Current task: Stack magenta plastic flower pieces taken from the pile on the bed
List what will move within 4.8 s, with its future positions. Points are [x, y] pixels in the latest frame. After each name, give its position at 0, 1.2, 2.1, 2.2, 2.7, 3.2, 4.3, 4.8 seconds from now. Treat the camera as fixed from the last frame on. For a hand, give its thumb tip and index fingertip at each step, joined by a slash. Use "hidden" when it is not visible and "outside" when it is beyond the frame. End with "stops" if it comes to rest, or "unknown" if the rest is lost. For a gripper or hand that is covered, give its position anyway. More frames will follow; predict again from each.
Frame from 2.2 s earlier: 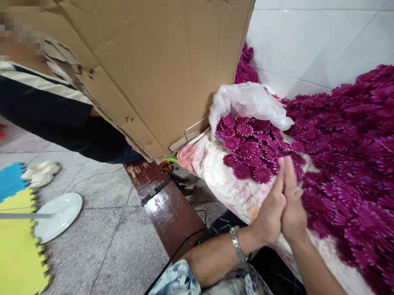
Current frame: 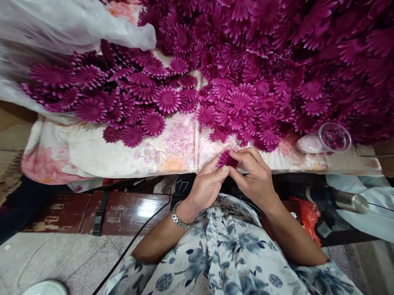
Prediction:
stack of magenta plastic flowers: [226, 160] [225, 161] [223, 160] [223, 160] [220, 171] [227, 169] [215, 175] [211, 181]
magenta plastic flower piece: hidden hidden hidden hidden [244, 152] [238, 154] [239, 165] [237, 163]
left hand: [230, 166]/[235, 149] [230, 161]/[233, 151] [218, 161]/[223, 151] [219, 161]/[222, 152] [218, 164]/[228, 157] [220, 169]/[236, 157] [212, 172]/[224, 166] [207, 180]/[223, 172]
right hand: [228, 165]/[230, 157] [235, 158]/[232, 161] [237, 153]/[236, 156] [231, 159]/[234, 158] [248, 150]/[244, 158] [242, 152]/[231, 144] [239, 159]/[240, 160] [242, 154]/[248, 167]

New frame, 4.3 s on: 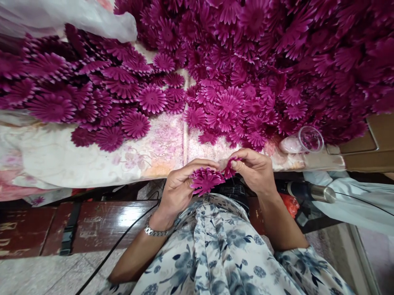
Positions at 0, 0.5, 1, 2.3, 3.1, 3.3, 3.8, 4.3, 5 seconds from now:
stack of magenta plastic flowers: [206, 180] [202, 186] [210, 177] [205, 179] [204, 175] [199, 170] [198, 161] [199, 160] [196, 161]
magenta plastic flower piece: [230, 168] [228, 166] [223, 161] [210, 165] [251, 84] hidden hidden hidden hidden
left hand: [203, 177]/[215, 170] [198, 186]/[214, 176] [209, 177]/[217, 167] [205, 179]/[212, 171] [200, 177]/[206, 170] [195, 171]/[199, 158] [197, 164]/[197, 158] [202, 164]/[206, 161] [198, 164]/[201, 161]
right hand: [229, 162]/[230, 162] [232, 157]/[237, 170] [223, 163]/[220, 162] [215, 166]/[211, 164] [257, 94]/[252, 84] [245, 105]/[239, 95] [275, 82]/[287, 52] [203, 162]/[205, 160] [233, 111]/[236, 97]

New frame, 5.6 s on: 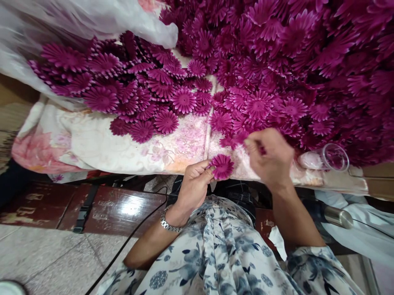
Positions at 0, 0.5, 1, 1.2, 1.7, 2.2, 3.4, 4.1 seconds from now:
stack of magenta plastic flowers: [222, 166] [219, 165] [218, 162] [217, 165] [220, 162] [221, 165] [224, 155] [226, 159]
left hand: [225, 168]/[226, 166] [224, 165]/[224, 165] [220, 165]/[222, 162] [221, 165]/[222, 167] [221, 164]/[223, 162] [224, 162]/[226, 166] [224, 155]/[219, 166] [231, 162]/[228, 158]
right hand: [252, 135]/[249, 140] [218, 164]/[221, 169] [248, 124]/[251, 110] [216, 165]/[218, 166] [282, 93]/[286, 80] [220, 160]/[222, 165] [278, 119]/[271, 123] [232, 157]/[228, 163]

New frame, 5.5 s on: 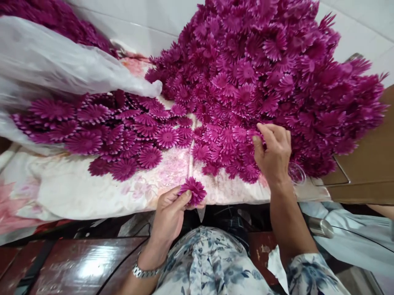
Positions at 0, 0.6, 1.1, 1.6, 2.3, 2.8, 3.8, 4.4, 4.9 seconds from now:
left hand: [196, 190]/[196, 191] [202, 192]/[203, 192] [191, 188]/[194, 191] [189, 188]/[192, 193] [202, 190]/[204, 196] [200, 192]/[201, 200] [181, 186]/[179, 195] [188, 185]/[187, 193] [195, 186]/[195, 196]
right hand: [252, 137]/[254, 125] [242, 142]/[242, 133] [237, 153]/[236, 146] [238, 145]/[236, 138] [203, 189]/[199, 185] [205, 186]/[198, 188] [231, 136]/[228, 129] [241, 140]/[241, 140] [196, 190]/[198, 187]

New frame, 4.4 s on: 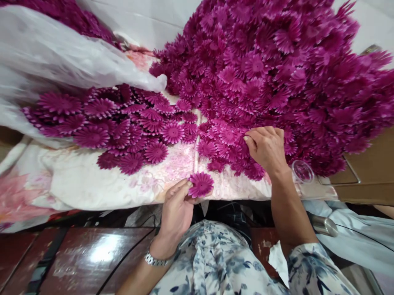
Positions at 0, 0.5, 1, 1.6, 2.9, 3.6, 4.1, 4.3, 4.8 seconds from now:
stack of magenta plastic flowers: [200, 185] [203, 182] [206, 185] [206, 181] [189, 185] [182, 189] [181, 188] [174, 187] [183, 188]
left hand: [195, 181]/[193, 188] [202, 181]/[201, 191] [202, 183]/[197, 198] [206, 180]/[203, 176] [192, 185]/[189, 185] [188, 186]/[186, 187] [185, 187]/[184, 188] [179, 184]/[176, 186] [191, 186]/[189, 188]
right hand: [248, 136]/[248, 136] [202, 185]/[204, 182] [216, 177]/[212, 181] [276, 172]/[283, 160] [204, 187]/[199, 179] [196, 187]/[189, 181] [202, 187]/[194, 178] [204, 183]/[200, 175] [200, 192]/[194, 177]

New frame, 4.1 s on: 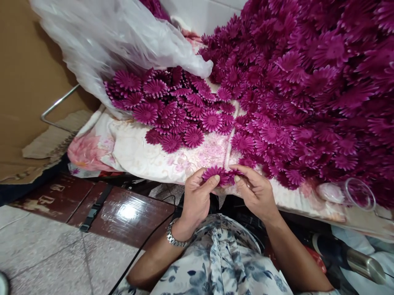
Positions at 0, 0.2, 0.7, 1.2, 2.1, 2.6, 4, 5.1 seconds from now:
stack of magenta plastic flowers: [215, 175] [209, 172] [218, 175] [220, 175] [229, 183] [228, 185] [227, 186] [217, 179]
magenta plastic flower piece: [230, 176] [235, 175] [235, 178] [238, 182] [242, 183] [240, 179] [239, 185] [253, 171]
left hand: [221, 175]/[217, 176] [215, 171]/[211, 172] [228, 176]/[224, 177] [227, 176]/[224, 176] [237, 187]/[235, 186] [231, 190]/[233, 186] [230, 188]/[224, 184] [221, 184]/[214, 181]
right hand: [235, 179]/[229, 168] [238, 176]/[236, 167] [233, 184]/[229, 167] [238, 180]/[238, 168] [239, 185]/[235, 171] [240, 180]/[240, 183] [244, 182]/[244, 189] [259, 171]/[258, 179]

